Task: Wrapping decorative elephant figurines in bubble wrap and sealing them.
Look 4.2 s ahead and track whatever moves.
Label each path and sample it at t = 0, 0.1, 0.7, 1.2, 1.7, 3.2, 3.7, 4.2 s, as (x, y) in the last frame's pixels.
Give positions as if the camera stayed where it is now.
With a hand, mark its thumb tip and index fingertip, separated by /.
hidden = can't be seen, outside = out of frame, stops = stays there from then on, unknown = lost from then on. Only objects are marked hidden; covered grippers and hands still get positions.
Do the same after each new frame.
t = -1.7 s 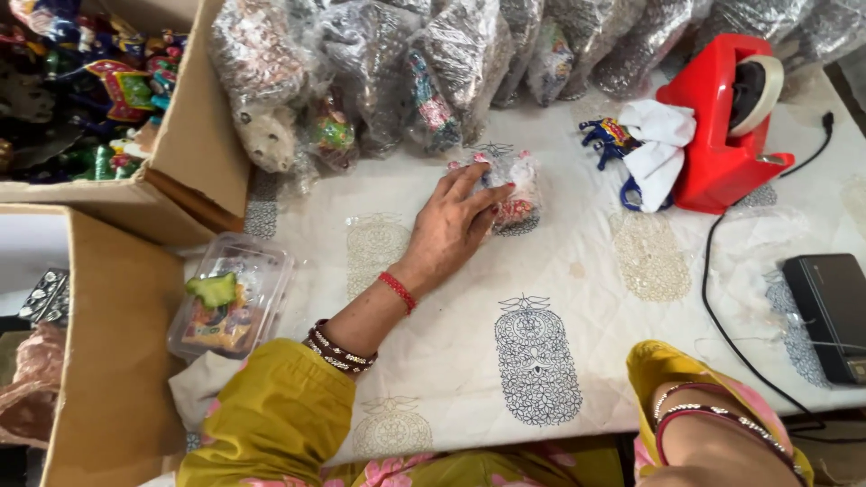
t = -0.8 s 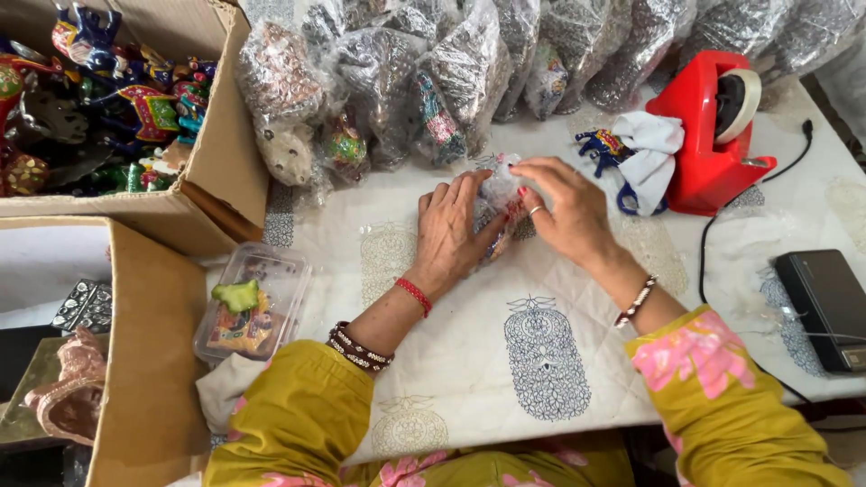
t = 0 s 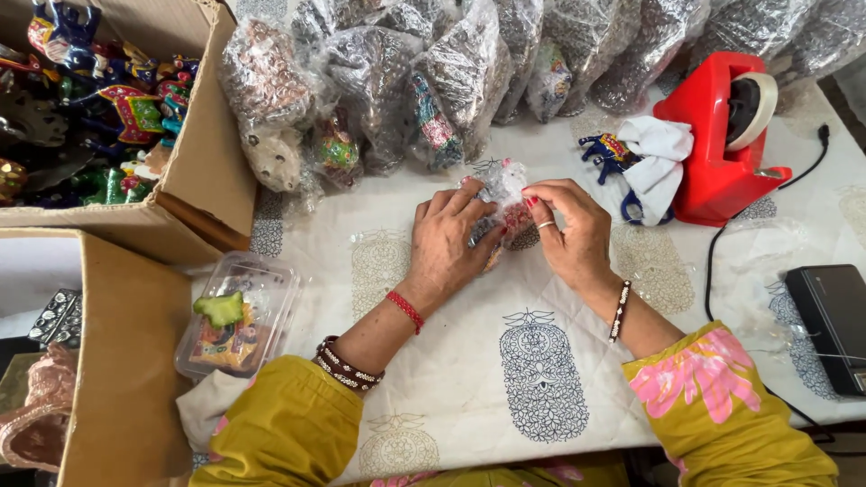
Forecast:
left hand: (498, 234)/(490, 210) (498, 235)/(490, 211) (501, 241)/(499, 207) (500, 239)/(499, 218) (500, 242)/(504, 224) (508, 243)/(517, 222) stops
right hand: (532, 204)/(527, 192) (532, 205)/(526, 193) (524, 222)/(526, 209) (533, 223)/(514, 209) (530, 217)/(532, 207) (555, 211)/(540, 203) (814, 141)/(814, 144) (773, 155)/(766, 160)

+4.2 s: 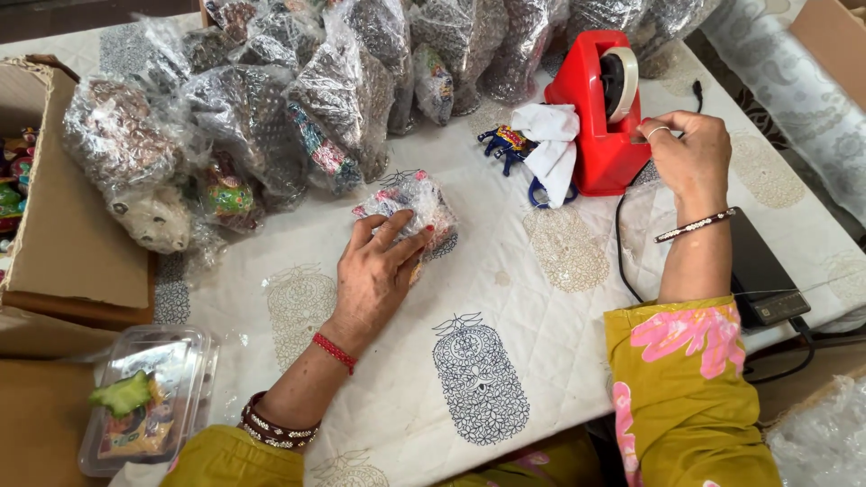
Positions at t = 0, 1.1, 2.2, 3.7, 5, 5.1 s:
strip of clear tape: hidden hidden hidden (638, 157) (524, 201) (489, 211)
right hand: (646, 125)/(642, 130) (644, 124)/(638, 127) (645, 126)/(642, 127) (643, 154)/(641, 159) (531, 197)/(528, 195) (494, 206)/(491, 206)

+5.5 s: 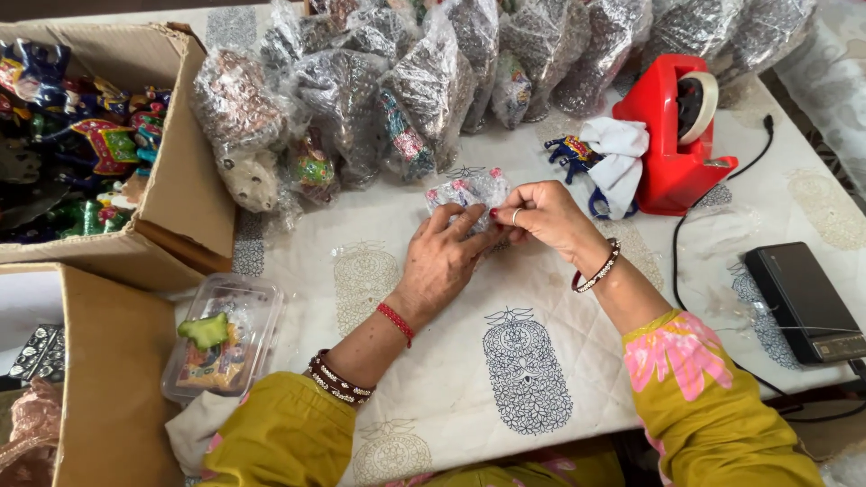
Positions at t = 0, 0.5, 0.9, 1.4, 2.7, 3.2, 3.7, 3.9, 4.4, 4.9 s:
left hand: (485, 251)/(499, 231) (481, 252)/(495, 235) (481, 254)/(492, 237) (481, 253)/(492, 237) (481, 244)/(482, 209) (475, 238)/(477, 224) stops
right hand: (499, 213)/(501, 218) (501, 218)/(511, 228) (500, 222)/(513, 227) (511, 233)/(513, 217) (508, 220)/(498, 201) (523, 204)/(520, 197) (729, 147)/(733, 138) (737, 148)/(741, 148) (720, 148)/(720, 148) (725, 150)/(730, 151)

